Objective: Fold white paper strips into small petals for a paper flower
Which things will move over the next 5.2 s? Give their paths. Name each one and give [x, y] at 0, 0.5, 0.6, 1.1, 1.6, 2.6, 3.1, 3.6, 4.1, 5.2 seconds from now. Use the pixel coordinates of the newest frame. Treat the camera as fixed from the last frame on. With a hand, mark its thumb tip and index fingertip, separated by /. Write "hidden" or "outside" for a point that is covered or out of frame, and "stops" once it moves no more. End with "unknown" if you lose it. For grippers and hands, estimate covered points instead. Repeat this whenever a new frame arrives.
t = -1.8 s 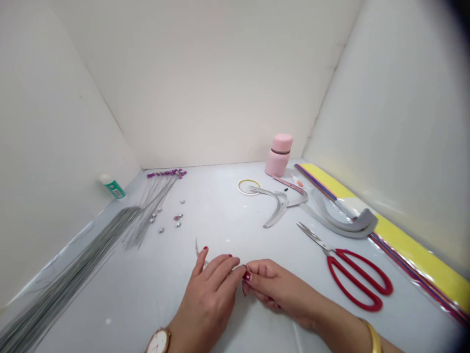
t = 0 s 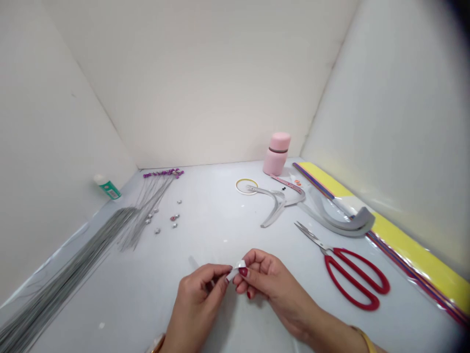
white patterned paper strip: [234, 273] [238, 276] [235, 283] [232, 285] [238, 299] [245, 302] [244, 302] [244, 303] [245, 289] [248, 274]
left hand: [227, 276]/[234, 272] [241, 278]/[244, 287] [233, 271]/[236, 279] [221, 261]/[219, 277] [224, 262]/[221, 279] [236, 280]/[233, 293] [235, 278]/[232, 293] [236, 278]/[232, 293] [243, 289]/[242, 308] [244, 298]/[249, 318]
right hand: [240, 266]/[244, 270] [238, 269]/[244, 274] [235, 274]/[241, 274] [235, 280]/[231, 277] [245, 284]/[223, 284] [233, 280]/[245, 294] [233, 280]/[245, 292] [232, 277]/[242, 284] [250, 249]/[250, 260] [243, 259]/[247, 278]

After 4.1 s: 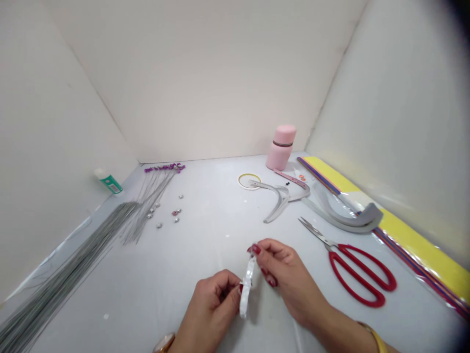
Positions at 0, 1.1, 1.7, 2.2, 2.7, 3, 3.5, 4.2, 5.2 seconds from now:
white patterned paper strip: [248, 284] [251, 270] [246, 263] [247, 268] [245, 260] [246, 260] [248, 260] [251, 257] [244, 258]
left hand: [245, 284]/[244, 303] [247, 293]/[252, 313] [245, 285]/[248, 298] [245, 288]/[248, 303] [237, 288]/[249, 288] [236, 289]/[248, 292] [248, 281]/[251, 287] [250, 288]/[248, 296] [242, 287]/[245, 300]
right hand: [253, 245]/[253, 255] [246, 255]/[250, 274] [241, 266]/[252, 281] [242, 263]/[251, 280] [241, 262]/[252, 283] [242, 261]/[252, 287] [241, 263]/[253, 284] [244, 271]/[259, 296] [242, 260]/[252, 283]

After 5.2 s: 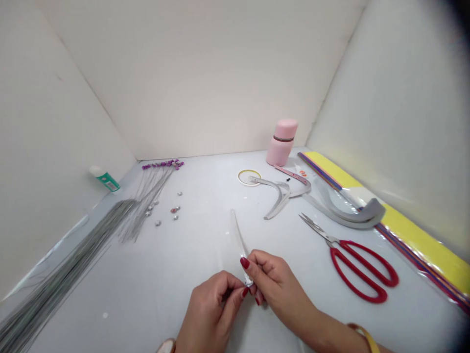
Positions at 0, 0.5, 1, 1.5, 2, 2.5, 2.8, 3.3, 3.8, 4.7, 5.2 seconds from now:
white patterned paper strip: [244, 256] [235, 259] [232, 257] [232, 256] [222, 272] [234, 293] [238, 295] [230, 307] [231, 304] [236, 270] [234, 269]
left hand: [242, 286]/[246, 299] [236, 271]/[239, 287] [238, 268]/[239, 286] [239, 271]/[241, 284] [231, 271]/[235, 273] [243, 274]/[243, 288] [237, 268]/[235, 256] [243, 277]/[240, 283] [241, 273]/[238, 281] [240, 270]/[236, 279] [233, 263]/[229, 279]
right hand: [242, 258]/[252, 282] [243, 262]/[246, 284] [239, 265]/[241, 285] [239, 267]/[241, 280] [241, 269]/[240, 276] [243, 258]/[246, 272] [243, 259]/[247, 271] [240, 267]/[248, 283] [239, 266]/[246, 285] [241, 258]/[246, 275] [236, 267]/[240, 282]

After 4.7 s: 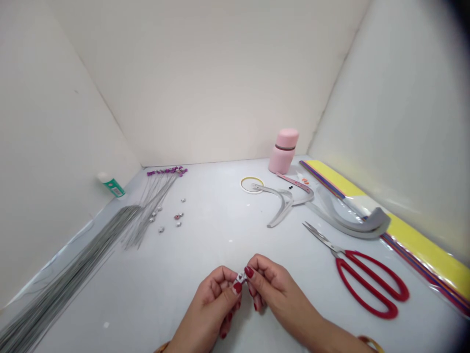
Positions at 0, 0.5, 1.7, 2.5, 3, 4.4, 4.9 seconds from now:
left hand: [244, 279]/[240, 289] [237, 271]/[233, 289] [242, 283]/[247, 281] [243, 274]/[238, 289] [246, 273]/[244, 287] [240, 278]/[239, 290] [239, 278]/[239, 295]
right hand: [245, 266]/[250, 285] [240, 276]/[244, 291] [242, 277]/[245, 293] [244, 278]/[247, 300] [245, 268]/[248, 287] [243, 277]/[245, 292] [242, 282]/[246, 297]

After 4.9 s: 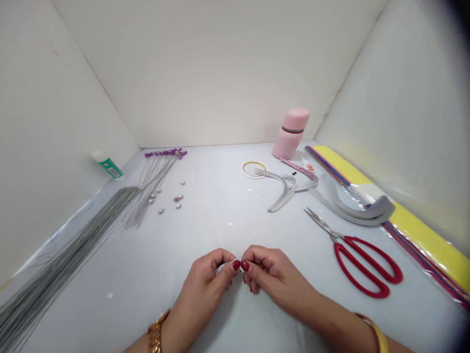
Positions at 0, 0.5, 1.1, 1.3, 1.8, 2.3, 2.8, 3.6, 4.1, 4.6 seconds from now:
white patterned paper strip: [239, 266] [241, 268] [235, 261] [236, 263] [239, 266] [238, 253] [242, 257] [249, 279] [249, 273] [243, 276]
left hand: [239, 259]/[238, 274] [241, 263]/[242, 281] [235, 255]/[236, 273] [236, 257]/[238, 274] [235, 259]/[242, 274] [233, 266]/[240, 260] [237, 255]/[237, 271] [232, 264]/[240, 262] [234, 265]/[247, 260] [240, 258]/[243, 263]
right hand: [241, 262]/[245, 276] [243, 257]/[245, 274] [240, 264]/[238, 273] [240, 263]/[242, 274] [240, 261]/[245, 270] [244, 259]/[243, 271] [249, 251]/[245, 257] [244, 257]/[240, 276] [244, 252]/[238, 262] [238, 258]/[237, 270]

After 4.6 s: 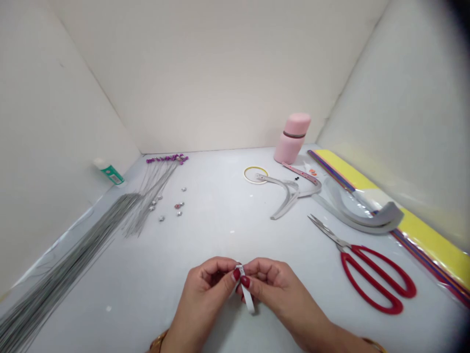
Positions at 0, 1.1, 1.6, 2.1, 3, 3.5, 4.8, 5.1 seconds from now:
white patterned paper strip: [246, 291] [243, 290] [248, 290] [249, 294] [248, 292] [247, 289] [254, 307] [256, 312]
left hand: [243, 271]/[246, 276] [241, 273]/[246, 275] [246, 271]/[248, 273] [231, 276]/[242, 276] [242, 270]/[245, 275] [238, 269]/[242, 272] [237, 270]/[241, 269] [231, 276]/[238, 265]
right hand: [241, 272]/[239, 284] [244, 271]/[242, 284] [241, 277]/[244, 290] [242, 272]/[242, 289] [240, 273]/[240, 284] [243, 272]/[242, 284] [241, 280]/[243, 303] [240, 280]/[242, 304]

